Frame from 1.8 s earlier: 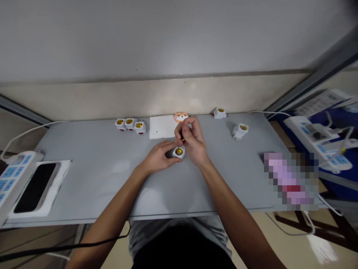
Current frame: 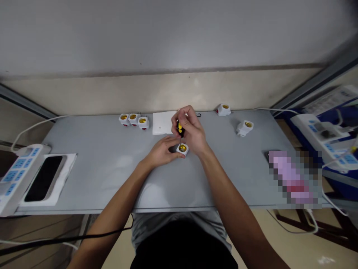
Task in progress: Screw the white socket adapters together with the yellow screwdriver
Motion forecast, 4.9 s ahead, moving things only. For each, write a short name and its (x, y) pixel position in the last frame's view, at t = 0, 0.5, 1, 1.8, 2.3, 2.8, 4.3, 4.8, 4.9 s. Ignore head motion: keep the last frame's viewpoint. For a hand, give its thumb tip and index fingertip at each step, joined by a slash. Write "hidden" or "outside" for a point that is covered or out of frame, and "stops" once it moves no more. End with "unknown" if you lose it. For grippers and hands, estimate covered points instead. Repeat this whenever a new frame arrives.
yellow and black screwdriver: (180, 130) (184, 129) (184, 127) (183, 129) (201, 122) (209, 123) (180, 148) (185, 131) (187, 131)
white socket adapter: (182, 149) (183, 150) (183, 150) (182, 149) (183, 149) (181, 148) (171, 147) (174, 146) (173, 145)
brass threaded socket insert: (182, 148) (183, 148) (183, 148) (183, 148) (182, 147) (181, 147) hidden (177, 127) (178, 127)
left hand: (187, 156)/(185, 147) (187, 156)/(184, 148) (187, 156)/(185, 146) (187, 155)/(185, 146) (183, 149)/(188, 146) (162, 127)/(165, 125) (177, 150)/(174, 146) (181, 153)/(173, 142) (179, 149)/(172, 140)
right hand: (180, 112)/(182, 118) (178, 118)/(182, 120) (178, 118)/(181, 120) (191, 113)/(178, 120) (216, 103)/(206, 114) (227, 109)/(224, 113) (176, 148)/(173, 152) (181, 128)/(179, 128) (181, 128)/(181, 128)

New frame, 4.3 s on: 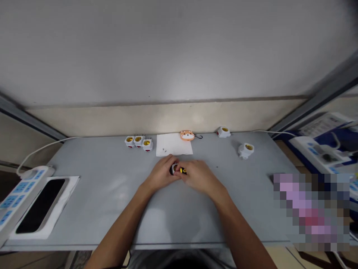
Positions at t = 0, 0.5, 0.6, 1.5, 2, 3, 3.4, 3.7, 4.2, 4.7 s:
yellow and black screwdriver: (184, 171) (188, 153) (191, 153) (202, 153) (202, 153) (196, 155) (195, 156) (195, 156) (187, 151) (190, 167)
brass threaded socket insert: hidden (181, 148) (181, 149) (182, 148) (182, 148) (182, 148) (182, 148) (182, 148) (182, 148) (180, 169)
left hand: (181, 173)/(178, 168) (185, 176)/(176, 164) (183, 172)/(176, 163) (165, 152)/(164, 160) (165, 151)/(159, 157) (177, 163)/(176, 166) (183, 173)/(182, 168) (184, 174)/(182, 166) (184, 175)/(183, 165) (185, 177)/(177, 172)
right hand: (179, 171)/(177, 175) (184, 150)/(182, 149) (184, 150)/(184, 149) (195, 146)/(198, 156) (195, 146)/(200, 156) (189, 150)/(190, 156) (187, 150)/(189, 157) (187, 151)/(189, 147) (181, 151)/(183, 146) (186, 170)/(173, 167)

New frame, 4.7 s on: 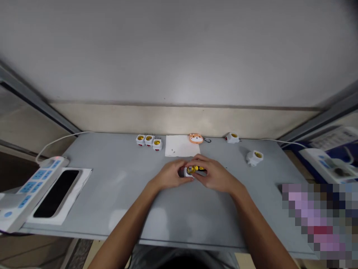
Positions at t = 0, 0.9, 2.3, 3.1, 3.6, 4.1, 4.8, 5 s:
yellow and black screwdriver: (200, 169) (203, 165) (197, 151) (201, 152) (198, 154) (201, 152) stops
small metal screw: (175, 152) (175, 152) (175, 152) (177, 156) stops
left hand: (193, 179)/(185, 173) (191, 177)/(191, 171) (170, 154)/(169, 145) (172, 156)/(173, 145) (169, 153)/(171, 146) (176, 159)/(178, 148) (177, 158)/(180, 148) (177, 160)/(181, 149)
right hand: (195, 172)/(183, 168) (197, 167)/(190, 166) (202, 146)/(197, 149) (207, 144)/(201, 148) (202, 147)/(199, 151) (206, 145)/(201, 149) stops

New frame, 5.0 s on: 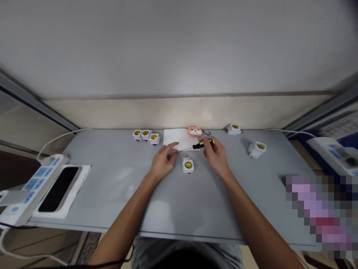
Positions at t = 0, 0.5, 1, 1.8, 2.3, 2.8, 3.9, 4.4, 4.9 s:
yellow and black screwdriver: (199, 146) (208, 153) (209, 156) (207, 159) (202, 161) (201, 160) (200, 154) stops
small metal screw: (177, 152) (185, 158) (190, 164) hidden hidden hidden hidden hidden hidden
left hand: (174, 154)/(178, 143) (184, 160)/(190, 148) (190, 172)/(195, 155) (193, 173)/(195, 164) (192, 174)/(195, 162) (193, 174)/(193, 164) (194, 173)/(192, 170) stops
right hand: (203, 138)/(200, 142) (211, 148)/(205, 150) (201, 151)/(201, 155) (196, 155)/(196, 159) (194, 157)/(192, 161) (190, 156)/(194, 160) (207, 145)/(191, 147) (204, 148)/(198, 149) (192, 153)/(196, 151)

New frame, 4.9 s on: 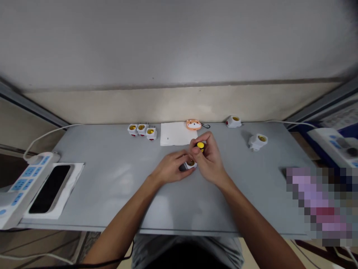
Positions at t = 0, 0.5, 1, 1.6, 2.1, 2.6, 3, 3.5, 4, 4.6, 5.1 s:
yellow and black screwdriver: (199, 147) (198, 147) (193, 148) (200, 147) (201, 147) (194, 149) (204, 146) (221, 143) (205, 149) stops
white socket adapter: (190, 164) (190, 164) (190, 164) (190, 162) (189, 162) (189, 162) (190, 160) stops
left hand: (192, 167)/(193, 163) (193, 167)/(191, 164) (192, 167)/(193, 161) (192, 166)/(192, 162) (193, 166)/(191, 163) (192, 166)/(192, 160) (191, 164)/(194, 159) (189, 162)/(192, 152) (190, 162)/(192, 153) (190, 163)/(192, 153) (191, 163)/(192, 159)
right hand: (192, 147)/(195, 145) (191, 144)/(196, 144) (188, 146)/(194, 145) (191, 146)/(200, 147) (204, 136)/(198, 145) (187, 149)/(193, 149) (202, 142)/(197, 146) (237, 132)/(218, 137) (204, 146)/(198, 145) (202, 147)/(197, 147) (201, 145)/(197, 146)

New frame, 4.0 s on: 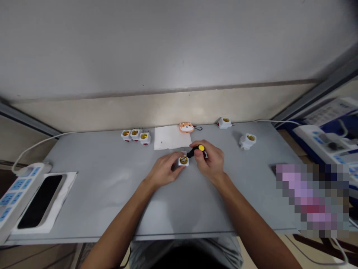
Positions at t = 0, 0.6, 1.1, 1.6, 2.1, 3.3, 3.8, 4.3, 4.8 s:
yellow and black screwdriver: (195, 152) (194, 153) (194, 152) (206, 141) (183, 139) (193, 137) (193, 138) (203, 142) (203, 145)
small metal screw: (162, 142) (162, 142) (162, 142) (162, 142) (162, 142) (166, 147) (166, 147) (171, 151) (182, 155)
left hand: (184, 166)/(185, 157) (184, 166)/(185, 157) (185, 166)/(186, 162) (184, 165)/(184, 164) (183, 166)/(184, 164) (165, 148)/(166, 147) (165, 149)/(166, 148) (175, 157)/(177, 160) (183, 166)/(184, 153)
right hand: (194, 149)/(190, 149) (192, 150)/(188, 151) (191, 148)/(188, 149) (219, 130)/(207, 135) (190, 137)/(184, 135) (204, 130)/(193, 134) (204, 130)/(194, 134) (216, 133)/(203, 135) (211, 137)/(203, 139)

